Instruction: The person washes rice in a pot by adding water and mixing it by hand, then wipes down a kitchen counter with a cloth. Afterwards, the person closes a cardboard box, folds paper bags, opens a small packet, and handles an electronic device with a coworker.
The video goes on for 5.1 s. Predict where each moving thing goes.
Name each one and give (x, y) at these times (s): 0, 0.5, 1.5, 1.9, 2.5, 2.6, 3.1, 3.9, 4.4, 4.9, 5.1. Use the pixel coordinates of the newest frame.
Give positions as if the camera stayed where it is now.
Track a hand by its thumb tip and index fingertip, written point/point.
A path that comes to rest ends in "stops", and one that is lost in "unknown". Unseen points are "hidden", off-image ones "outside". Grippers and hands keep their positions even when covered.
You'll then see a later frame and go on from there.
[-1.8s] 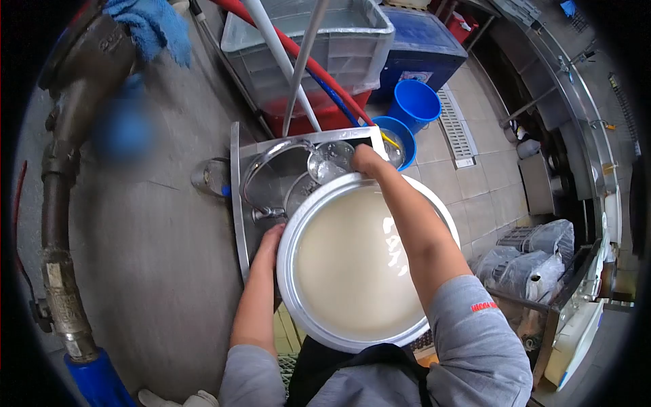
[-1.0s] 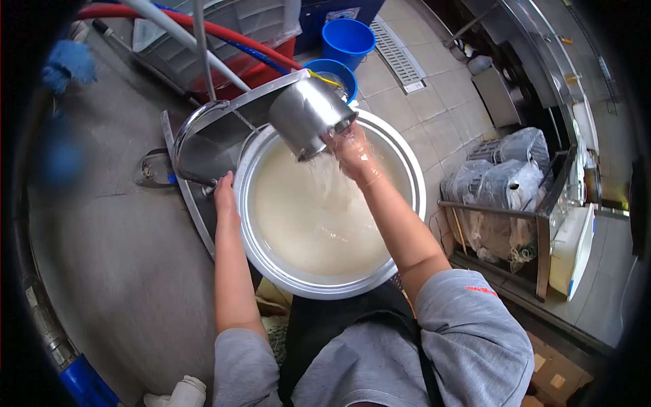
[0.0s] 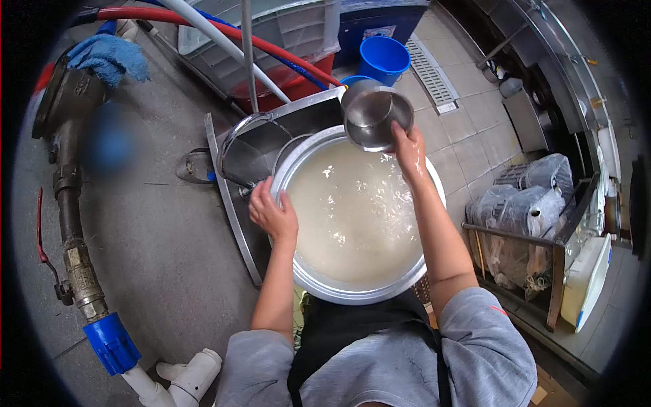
stainless steel cup: (377, 118) (292, 124) (295, 115) (353, 97) (386, 166) (388, 166) (415, 159) (486, 163) (481, 162) (480, 151) (480, 151)
left hand: (282, 191)/(266, 181) (268, 185)/(274, 187) (265, 186)/(265, 185) (331, 204)/(316, 185) (397, 252)/(397, 239) (401, 243)/(401, 235) (377, 191)/(374, 171) (408, 251)/(415, 239) (378, 293)/(394, 283) (293, 265)/(299, 259) (285, 232)/(287, 227)
right hand: (395, 124)/(391, 118) (313, 116)/(317, 112) (316, 110)/(319, 110) (360, 111)/(364, 102) (393, 162)/(387, 157) (394, 163)/(390, 157) (414, 169)/(415, 157) (482, 175)/(483, 166) (475, 178)/(477, 168) (473, 167)/(476, 159) (473, 168)/(476, 160)

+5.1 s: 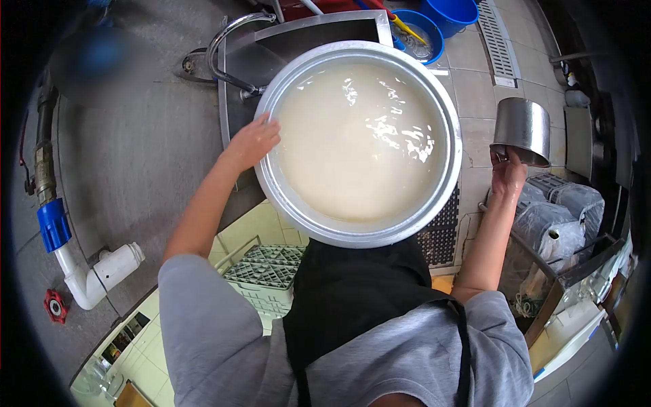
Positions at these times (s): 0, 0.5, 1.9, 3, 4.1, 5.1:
stainless steel cup: (522, 131) (514, 129) (474, 224) (421, 314) (344, 367) (366, 379)
left hand: (269, 142)/(274, 138) (278, 156)/(271, 128) (378, 159)/(385, 136) (351, 197)/(362, 182) (345, 399)/(357, 403) (441, 361)/(446, 356)
right hand: (507, 146)/(515, 138) (501, 144)/(507, 136) (461, 240)/(470, 232) (411, 324)/(423, 322) (337, 368)/(338, 365) (361, 378)/(363, 376)

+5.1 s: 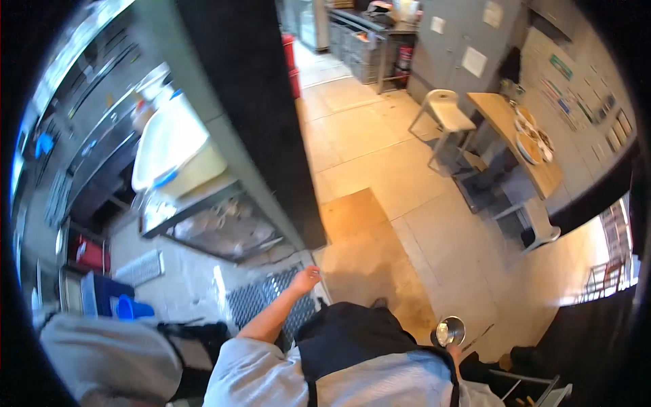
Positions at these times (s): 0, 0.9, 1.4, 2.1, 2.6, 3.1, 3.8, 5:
stainless steel cup: (449, 332) (420, 112) (361, 44) (335, 20) (310, 7) (280, 7) (266, 5) (251, 2)
left hand: (320, 279)/(317, 271) (343, 101)/(340, 103) (318, 111)/(315, 115) (311, 24)/(310, 24) (293, 11)/(292, 11) (273, 19)/(272, 22) (260, 10)/(257, 10) (249, 1)/(249, 3)
right hand: (445, 342)/(443, 339) (426, 115)/(425, 114) (368, 45)/(368, 44) (338, 19)/(339, 18) (314, 6)/(313, 5) (284, 6)/(283, 6) (269, 4)/(268, 4) (253, 0)/(253, 1)

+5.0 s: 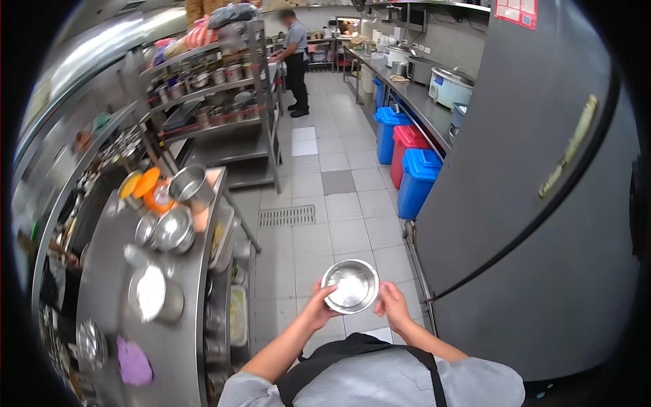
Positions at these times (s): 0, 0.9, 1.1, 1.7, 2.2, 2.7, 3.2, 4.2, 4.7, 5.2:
stainless steel cup: (350, 286) (350, 112) (361, 102) (358, 69) (358, 58) (368, 55) stops
gray rice cooker body: (422, 69) (422, 69) (422, 69) (422, 69) (419, 66) (414, 63) (409, 58) (401, 53) stops
left hand: (335, 291)/(329, 280) (344, 106)/(343, 111) (358, 96)/(355, 99) (356, 64)/(354, 67) (356, 55)/(356, 57) (365, 52)/(367, 54) (369, 53)/(371, 55) stops
right hand: (381, 289)/(375, 287) (379, 121)/(379, 122) (389, 104)/(389, 105) (396, 54)/(398, 53) (405, 58)/(408, 58) (401, 57)/(403, 57) (399, 56)/(399, 55) (372, 53)/(373, 53) (365, 51)/(366, 51) (364, 50)/(365, 50)

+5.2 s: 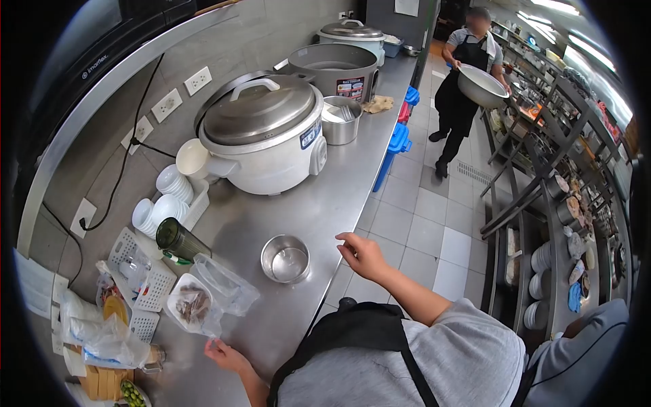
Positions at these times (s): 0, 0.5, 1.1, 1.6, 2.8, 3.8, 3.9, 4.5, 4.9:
steel rice cooker lid with gray handle: (226, 90) (226, 90) (226, 90) (226, 90) (225, 97) (264, 34) (298, 22) (340, 51) (337, 50)
left hand: (215, 341)/(211, 342) (213, 343)/(211, 343) (212, 344)/(210, 344) (211, 344)/(210, 343) (250, 277)/(236, 285) (240, 288)/(226, 300) (230, 270)/(215, 279) (318, 121)/(287, 132) (333, 132)/(305, 150)
right hand: (341, 249)/(340, 239) (345, 248)/(345, 239) (343, 249)/(342, 238) (339, 247)/(338, 237) (268, 74)/(249, 71) (295, 1)/(289, 0) outside (371, 57)/(368, 47) (362, 52)/(356, 44)

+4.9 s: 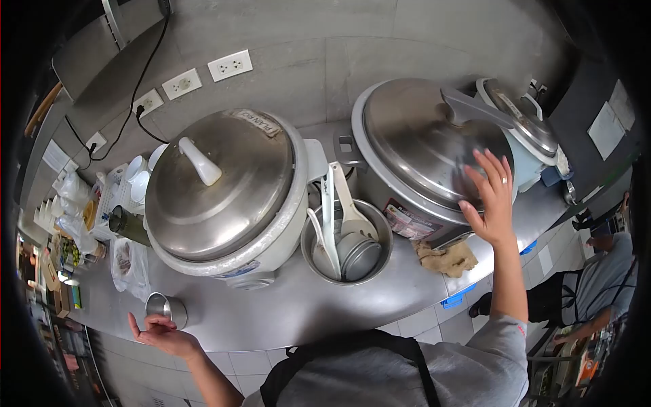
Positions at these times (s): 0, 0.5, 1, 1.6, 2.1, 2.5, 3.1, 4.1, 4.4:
steel rice cooker lid with gray handle: (435, 144) (359, 98) (359, 98) (359, 98) (359, 98) (359, 98) (359, 98) (359, 98) hidden
black power cord with plug: hidden hidden hidden hidden (182, 36) (121, 128) (234, 57) (240, 75) (221, 76)
left hand: (140, 335)/(131, 313) (182, 337)/(180, 329) (206, 335)/(202, 335) (204, 336)/(202, 336) (205, 339)/(205, 337) (195, 337)/(198, 339) (178, 326)/(179, 329) stops
right hand: (463, 197)/(469, 168) (318, 129)/(319, 129) (335, 135)/(338, 133) (304, 123)/(309, 124) (200, 44)/(212, 40) (116, 139)/(119, 129) (228, 58)/(236, 58) (233, 70)/(241, 73) (216, 61)/(228, 61)

